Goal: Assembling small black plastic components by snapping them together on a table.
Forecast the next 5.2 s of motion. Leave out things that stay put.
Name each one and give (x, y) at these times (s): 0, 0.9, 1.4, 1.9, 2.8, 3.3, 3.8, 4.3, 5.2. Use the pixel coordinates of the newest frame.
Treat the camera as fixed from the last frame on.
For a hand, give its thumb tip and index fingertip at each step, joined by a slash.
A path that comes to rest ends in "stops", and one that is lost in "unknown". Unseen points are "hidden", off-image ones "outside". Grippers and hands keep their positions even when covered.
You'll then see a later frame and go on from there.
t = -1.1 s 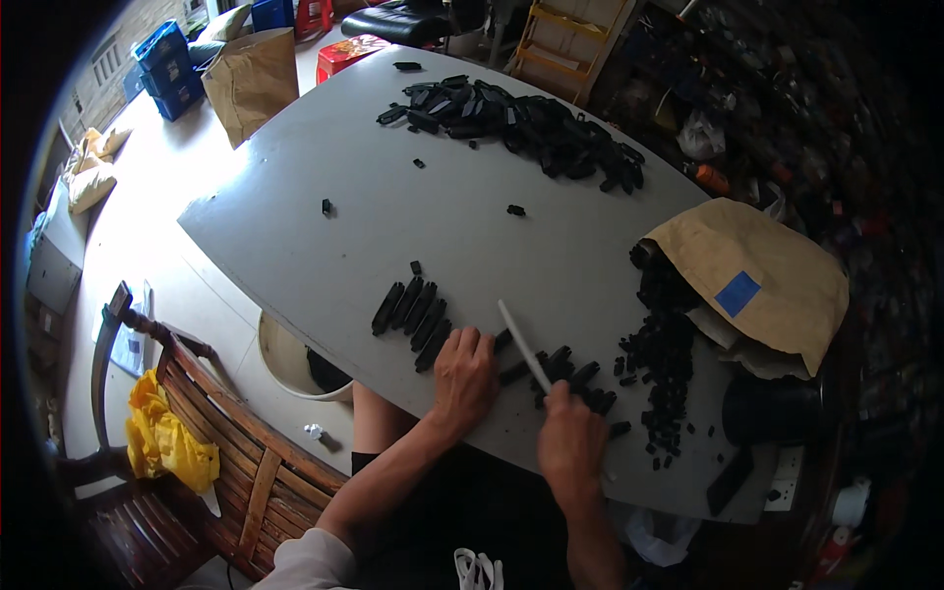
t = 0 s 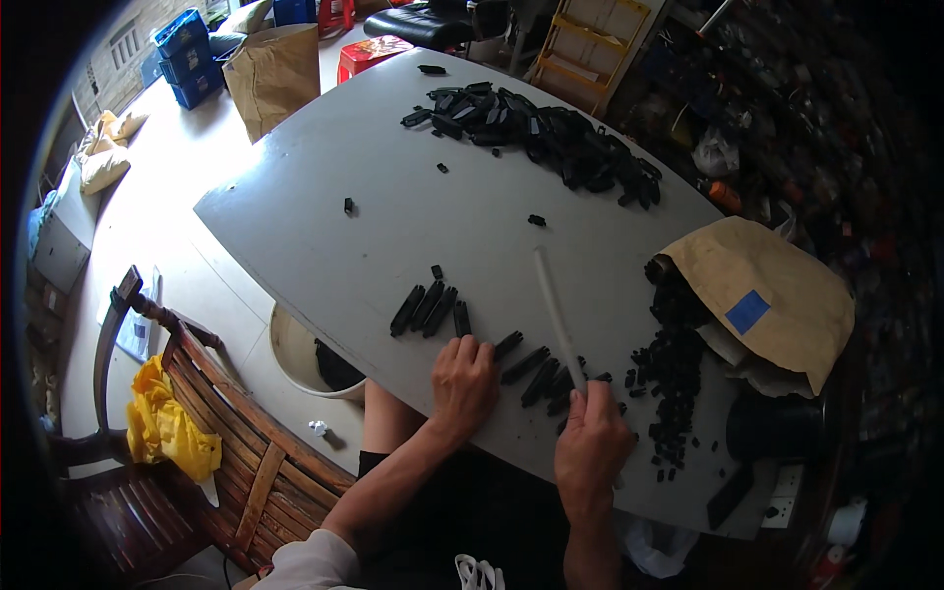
translucent glue stick: (561, 324) (550, 345) (555, 304) (555, 320) (532, 322) (545, 287) (513, 320) (488, 314) (506, 283)
long black plastic component: (426, 305) (426, 305) (426, 305) (426, 305) (426, 305) (426, 305) (459, 306) (468, 303) (470, 299)
long black plastic component: (440, 311) (440, 311) (440, 311) (440, 311) (487, 320) stops
long black plastic component: (462, 319) (469, 327) (496, 329) (502, 333) (500, 353) stops
long black plastic component: (506, 347) (521, 363) (521, 363) (521, 363) (521, 363) (521, 363) hidden hidden hidden
left hand: (491, 364)/(487, 358) (480, 347)/(480, 333) (486, 350)/(485, 334) (486, 348)/(488, 338) (479, 338)/(475, 326) (482, 337)/(471, 328) (446, 322)/(441, 309) (464, 317)/(459, 303) (465, 319)/(459, 304)
right hand: (571, 394)/(578, 401) (569, 398)/(578, 408) (556, 381)/(563, 382) (574, 378)/(583, 387) (556, 371)/(567, 381) (564, 356)/(574, 365) (543, 372)/(554, 380) (525, 348)/(533, 355) (534, 341)/(543, 349)

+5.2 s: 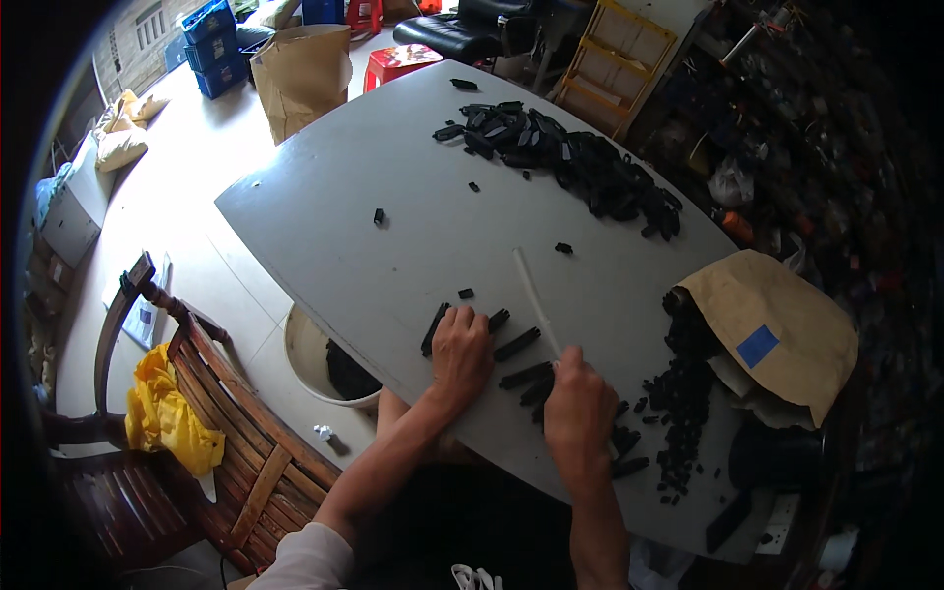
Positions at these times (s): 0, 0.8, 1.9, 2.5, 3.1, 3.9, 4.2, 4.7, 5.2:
translucent glue stick: (540, 311) (502, 342) (568, 314) (583, 335) stops
long black plastic component: (434, 329) (456, 332) (438, 325) (430, 327) (430, 327) (430, 327) hidden hidden hidden
long black plastic component: (496, 322) (524, 348) (524, 348) hidden hidden hidden hidden hidden hidden
long black plastic component: (516, 344) (516, 344) (516, 344) (494, 340) (492, 375) (518, 349) (518, 349) (517, 328) (337, 303)
bunch of black plastic components: (615, 428) (615, 428) (615, 428) (615, 428) (615, 428) (615, 428) (590, 424) (544, 397) (365, 351)
left hand: (488, 340)/(482, 325) (444, 348)/(443, 332) (436, 338)/(427, 310) (469, 349)/(473, 334) (497, 331)/(508, 345) (485, 359)/(482, 356) (444, 307)/(440, 296) (523, 371)/(525, 331) (375, 340)/(354, 305)
right hand: (557, 367)/(565, 374) (532, 388)/(543, 397) (593, 324)/(605, 322) (509, 329)/(530, 315) (502, 359)/(511, 350) (552, 456)/(585, 419) (587, 444)/(618, 417) (515, 408)/(544, 365) (390, 372)/(392, 325)

